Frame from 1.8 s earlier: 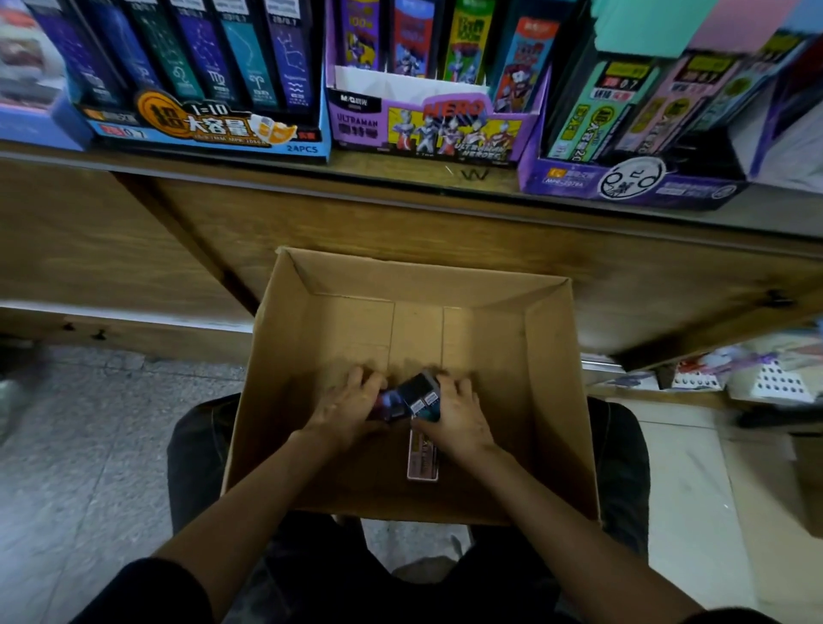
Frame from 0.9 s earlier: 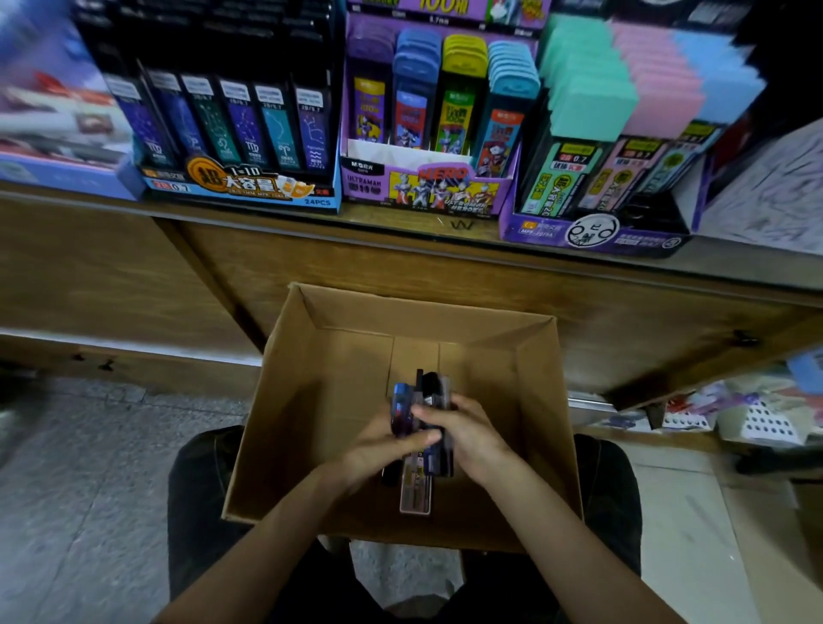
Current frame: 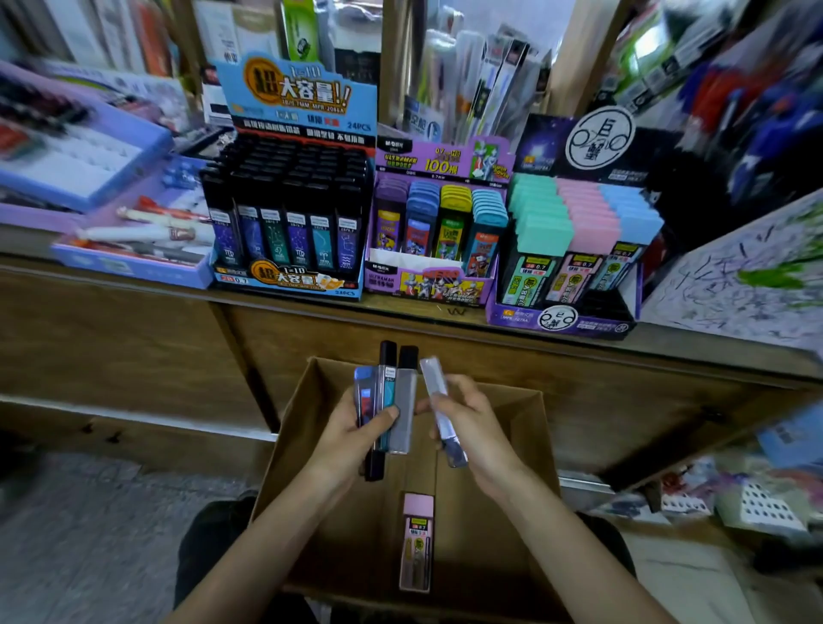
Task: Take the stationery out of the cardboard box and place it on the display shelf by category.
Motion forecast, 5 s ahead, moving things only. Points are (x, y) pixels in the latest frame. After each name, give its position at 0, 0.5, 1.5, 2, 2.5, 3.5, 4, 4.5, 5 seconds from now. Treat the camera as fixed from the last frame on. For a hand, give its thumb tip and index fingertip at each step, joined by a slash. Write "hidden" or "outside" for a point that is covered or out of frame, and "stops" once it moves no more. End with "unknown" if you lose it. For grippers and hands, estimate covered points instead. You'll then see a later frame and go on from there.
purple lead refill case with black cap: (444, 412) (392, 298) (253, 231) (245, 226) (300, 236) (241, 220) (246, 233) stops
dark blue lead refill case with black cap: (404, 400) (319, 335) (227, 328) (219, 320) (228, 313) (206, 318) (218, 311) (313, 271) (300, 231)
teal lead refill case with black cap: (386, 392) (294, 329) (180, 321) (170, 314) (181, 306) (155, 312) (164, 305) (219, 304) (196, 305)
pink-purple lead refill case with black cap: (374, 453) (284, 398) (182, 398) (172, 392) (185, 384) (162, 393) (168, 388) (213, 378) (193, 383)
blue-capped Ultraman lead refill case: (364, 399) (265, 336) (148, 334) (140, 328) (149, 320) (123, 328) (129, 321) (183, 312) (162, 315)
left hand: (394, 412)/(386, 381) (304, 348)/(297, 321) (197, 340)/(185, 314) (187, 331)/(173, 307) (196, 324)/(186, 297) (170, 333)/(159, 303) (179, 324)/(165, 292) (228, 316)/(219, 284) (208, 320)/(198, 293)
right hand: (431, 394)/(426, 377) (404, 292)/(410, 271) (232, 220)/(270, 229) (234, 196)/(261, 215) (264, 161)/(288, 190) (236, 201)/(239, 188) (229, 216)/(245, 256) (284, 235)/(260, 235) (278, 196)/(284, 184)

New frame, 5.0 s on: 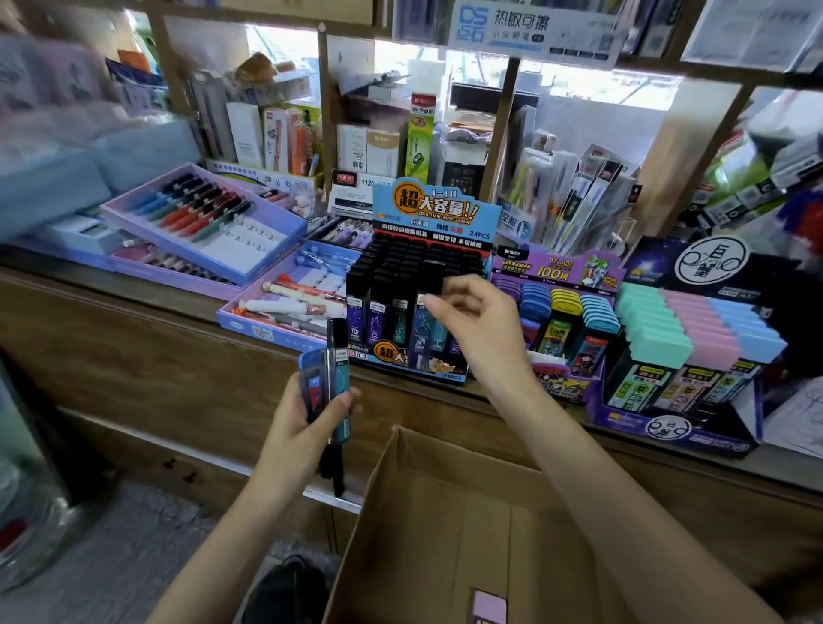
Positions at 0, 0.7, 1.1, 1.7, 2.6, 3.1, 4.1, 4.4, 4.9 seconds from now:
dark blue lead refill case with black cap: (423, 319) (400, 319) (403, 321) (393, 315) stops
teal lead refill case with black cap: (339, 380) (325, 380) (347, 381) (418, 365) (533, 375) (510, 358) (420, 320) (415, 324) (414, 326)
pink-purple lead refill case with black cap: (329, 450) (318, 449) (337, 452) (383, 422) (479, 363) (425, 279) (397, 253) (386, 250) (360, 233)
blue-capped Ultraman lead refill case: (312, 386) (298, 387) (319, 388) (363, 385) (485, 354) (418, 271) (389, 246) (379, 243) (349, 224)
left hand: (347, 394)/(342, 368) (333, 395)/(327, 368) (352, 397)/(349, 367) (391, 387)/(396, 375) (491, 369)/(490, 332) (443, 289)/(426, 282) (410, 267)/(387, 276) (403, 265)/(387, 269) (384, 242)/(367, 254)
right hand: (424, 296)/(432, 287) (401, 305)/(407, 298) (416, 304)/(422, 319) (430, 342)/(429, 343) (549, 355)/(549, 352) (525, 337)/(525, 333) (431, 312)/(433, 308) (419, 306)/(426, 317) (409, 287)/(416, 274)

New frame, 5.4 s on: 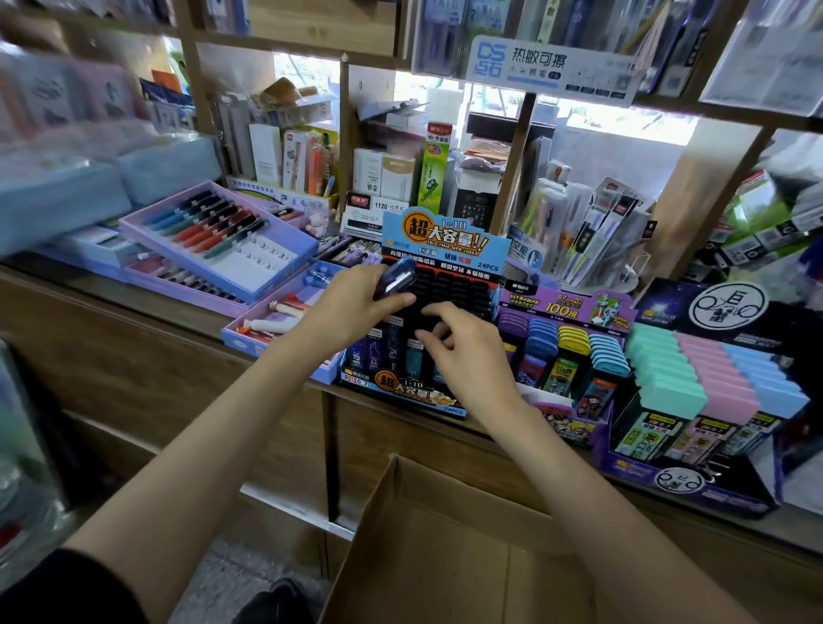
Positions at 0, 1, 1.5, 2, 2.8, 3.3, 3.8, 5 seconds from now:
pink-purple lead refill case with black cap: (399, 279) (303, 412) (379, 408) (428, 395) (454, 355) (446, 356) (446, 359) hidden
blue-capped Ultraman lead refill case: (391, 273) (300, 361) (366, 367) (400, 375) (357, 444) (363, 447) (366, 450) (562, 346)
left hand: (412, 295)/(389, 303) (332, 357)/(329, 373) (389, 371)/(408, 360) (430, 367)/(438, 343) (377, 417)/(389, 406) (381, 420)/(395, 417) (383, 426)/(398, 425) (475, 413)/(482, 361)
right hand: (416, 326)/(418, 302) (397, 325)/(414, 307) (400, 349)/(406, 353) (426, 439)/(423, 448) (458, 326)/(460, 316) (449, 330)/(452, 328) (444, 340)/(449, 336) (581, 321)/(581, 309)

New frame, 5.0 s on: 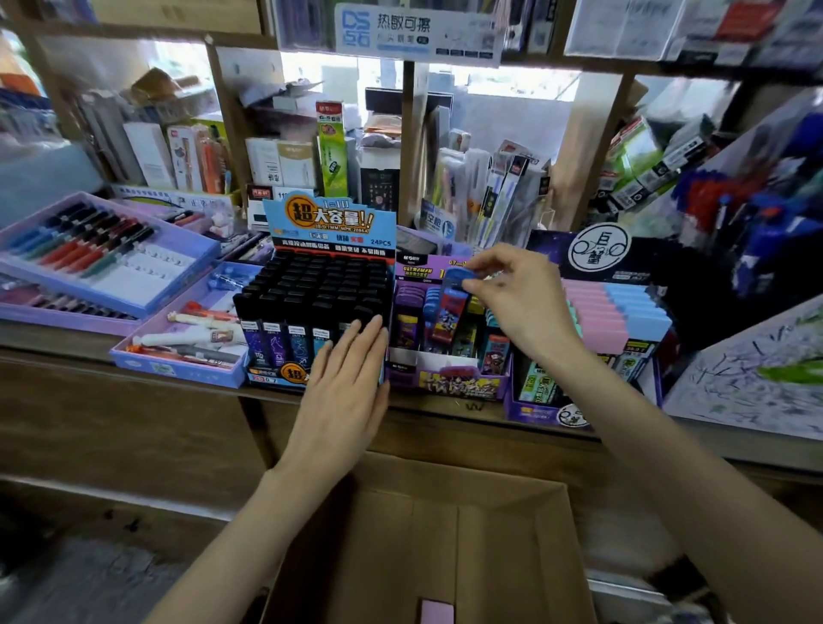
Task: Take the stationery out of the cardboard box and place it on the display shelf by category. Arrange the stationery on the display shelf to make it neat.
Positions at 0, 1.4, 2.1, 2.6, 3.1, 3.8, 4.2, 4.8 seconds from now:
blue-capped Ultraman lead refill case: (450, 310) (435, 331) stops
wide lead refill case with pink cap: (436, 612) outside (458, 615) (569, 453) (615, 372) (600, 385) stops
left hand: (381, 389)/(381, 338) outside/(429, 588) (457, 597)/(456, 577) (557, 445)/(547, 413) (534, 394)/(519, 361) (543, 408)/(512, 366) (530, 426)/(504, 382) (594, 341)/(543, 294)
right hand: (464, 282)/(461, 271) outside (497, 604)/(494, 593) (584, 436)/(583, 423) (629, 355)/(626, 344) (659, 378)/(670, 361) (643, 409)/(656, 385) (654, 305)/(659, 289)

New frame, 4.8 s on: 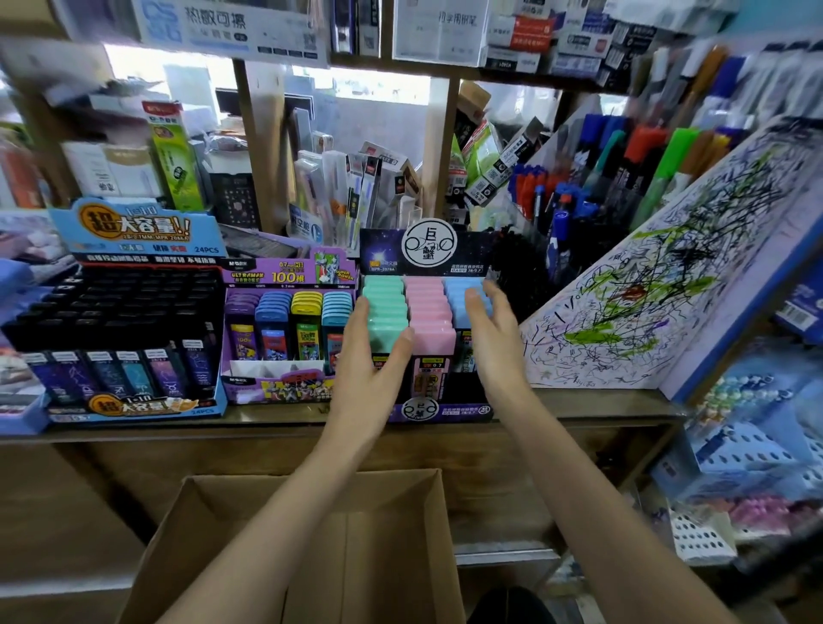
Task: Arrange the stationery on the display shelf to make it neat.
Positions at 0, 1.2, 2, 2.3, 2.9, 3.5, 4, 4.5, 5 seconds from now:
left hand: (410, 327)/(368, 288) (389, 290)/(381, 262) (359, 333)/(357, 294) (278, 388)/(273, 362) (284, 382)/(294, 374) (283, 397)/(295, 383) (271, 383)/(272, 344) (248, 439)/(265, 395) (102, 343)/(71, 305)
right hand: (471, 288)/(482, 273) (466, 283)/(476, 259) (415, 334)/(408, 294) (311, 331)/(323, 304) (318, 328)/(327, 323) (321, 334)/(318, 302) (328, 336)/(308, 300) (326, 355)/(311, 308) (183, 324)/(198, 278)

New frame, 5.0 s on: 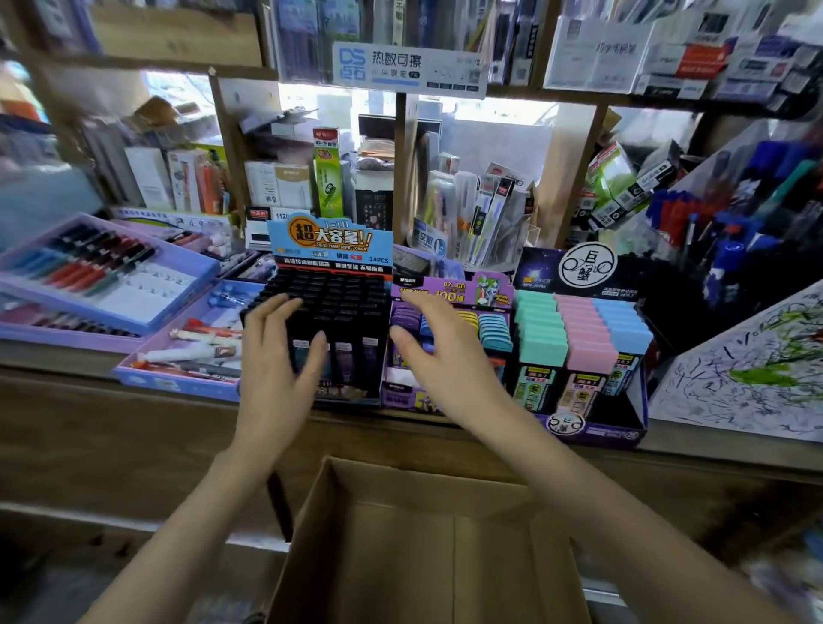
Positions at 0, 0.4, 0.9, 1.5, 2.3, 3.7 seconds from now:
left hand: (319, 334)/(298, 301) (273, 295)/(275, 284) (279, 275)/(289, 266) (253, 286)/(258, 269) (281, 382)/(276, 349) (399, 407)/(391, 358)
right hand: (391, 326)/(397, 287) (341, 307)/(376, 281) (344, 295)/(378, 273) (295, 335)/(301, 287) (358, 369)/(347, 328) (556, 452)/(550, 405)

